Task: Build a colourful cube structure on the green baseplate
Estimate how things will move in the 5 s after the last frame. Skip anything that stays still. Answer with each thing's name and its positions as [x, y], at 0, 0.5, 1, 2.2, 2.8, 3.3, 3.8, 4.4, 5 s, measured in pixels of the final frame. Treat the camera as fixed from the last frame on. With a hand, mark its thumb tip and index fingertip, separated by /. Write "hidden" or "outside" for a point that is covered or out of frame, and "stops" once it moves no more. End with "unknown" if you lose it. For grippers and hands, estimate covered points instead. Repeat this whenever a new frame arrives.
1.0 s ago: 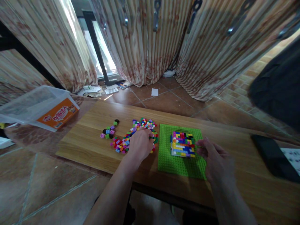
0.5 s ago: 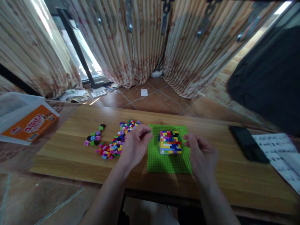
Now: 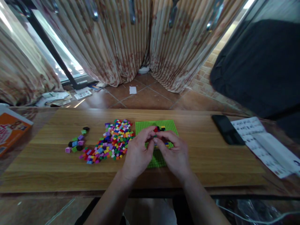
small dark brick: [155, 136] [154, 138] [160, 142] hidden hidden hidden hidden hidden hidden
left hand: [153, 140]/[157, 129] [156, 140]/[158, 139] [159, 146]/[164, 143] [160, 148]/[162, 140] [161, 148]/[163, 141] [125, 137]/[128, 135] [132, 135]/[132, 134] [129, 136]/[133, 138] [123, 139]/[130, 135]
right hand: [156, 139]/[154, 136] [176, 130]/[176, 130] [164, 136]/[162, 136] [163, 134]/[165, 133] [163, 134]/[164, 133] [168, 132]/[169, 133] stops

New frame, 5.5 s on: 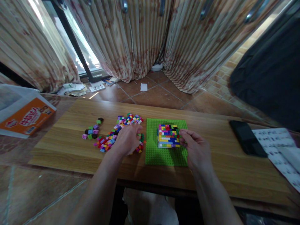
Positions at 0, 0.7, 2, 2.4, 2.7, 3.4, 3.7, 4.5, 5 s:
small orange brick: hidden hidden [194, 130] [172, 136] [172, 136] [173, 136] [172, 135] [172, 135] hidden
left hand: [136, 136]/[142, 130] [156, 133]/[157, 125] [154, 130]/[156, 126] [153, 131]/[155, 128] [154, 132]/[156, 129] [154, 132]/[156, 130] [155, 133]/[158, 130] [156, 134]/[160, 133] [155, 135]/[160, 133]
right hand: [180, 131]/[180, 131] [167, 138]/[166, 132] [194, 130]/[193, 130] [174, 137]/[173, 137] [175, 136]/[172, 136] [174, 136]/[172, 137] [174, 135]/[171, 136] [175, 137]/[173, 133] [173, 131]/[176, 128]

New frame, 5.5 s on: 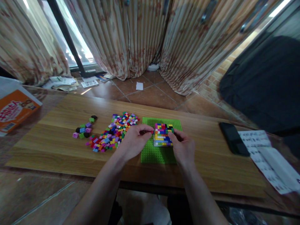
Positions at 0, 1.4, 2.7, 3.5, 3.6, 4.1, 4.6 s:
small red brick: [153, 133] [169, 134] hidden hidden hidden hidden hidden
small lime green brick: hidden hidden hidden hidden hidden [156, 132] [162, 134]
left hand: [152, 134]/[156, 133] [154, 133]/[155, 128] [152, 133]/[153, 129] [153, 134]/[154, 130] [153, 134]/[155, 131] [158, 134]/[158, 129] [162, 134]/[164, 130]
right hand: [169, 132]/[170, 130] [172, 135]/[169, 133] [169, 133]/[171, 130] [168, 131]/[170, 130] [168, 132]/[170, 130] [170, 133]/[168, 132] [164, 137]/[162, 134]

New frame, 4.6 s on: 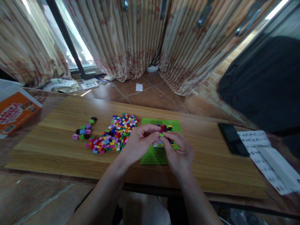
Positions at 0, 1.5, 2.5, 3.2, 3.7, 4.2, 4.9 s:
left hand: [161, 135]/[163, 131] [153, 135]/[156, 134] [154, 137]/[155, 135] [154, 137]/[155, 135] [155, 136]/[155, 135] [155, 137]/[155, 136] [145, 131]/[147, 132]
right hand: [163, 138]/[161, 135] [166, 137]/[166, 134] [164, 134]/[170, 127] [178, 128]/[179, 130] [163, 133]/[171, 127] unknown

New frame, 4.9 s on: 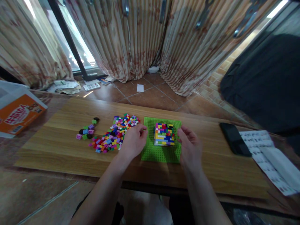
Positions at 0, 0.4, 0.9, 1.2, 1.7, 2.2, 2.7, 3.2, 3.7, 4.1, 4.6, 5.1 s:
small lime green brick: hidden hidden hidden hidden hidden hidden [143, 139] [160, 132] [161, 133] hidden hidden hidden
left hand: [146, 131]/[149, 132] [124, 123]/[127, 123] [126, 124]/[129, 124] [127, 125]/[131, 126] [129, 125]/[132, 126] [129, 125]/[132, 126] [135, 126]/[138, 127] [153, 133]/[158, 134] [155, 134]/[158, 135] [156, 133]/[157, 135] [156, 134]/[157, 135] [143, 129]/[147, 131]
right hand: [179, 129]/[180, 128] [154, 142]/[152, 140] [141, 146]/[138, 145] [139, 145]/[137, 147] [135, 150]/[131, 146] [133, 147]/[130, 146] [144, 141]/[142, 139] [163, 134]/[159, 131] [164, 134]/[160, 131] [164, 131]/[165, 126] [164, 130]/[168, 125] [181, 127]/[180, 125]

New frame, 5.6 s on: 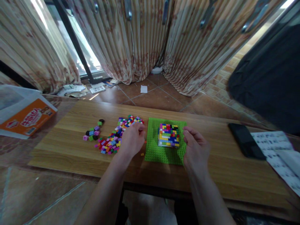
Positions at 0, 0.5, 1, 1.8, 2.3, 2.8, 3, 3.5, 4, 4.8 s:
left hand: [142, 131]/[146, 130] [137, 131]/[140, 128] [139, 130]/[140, 131] [157, 135]/[159, 135] [160, 136]/[161, 137] [160, 134]/[163, 138] [161, 134]/[163, 138] [162, 134]/[162, 135] [154, 128]/[154, 132] [133, 120]/[133, 124]
right hand: [185, 130]/[185, 129] [181, 131]/[182, 129] [181, 132]/[182, 130] [181, 131]/[182, 129] [181, 130]/[181, 129] [181, 131]/[181, 130] [180, 131]/[180, 129] [179, 131]/[179, 129] [187, 130]/[186, 129] [149, 147]/[144, 144]

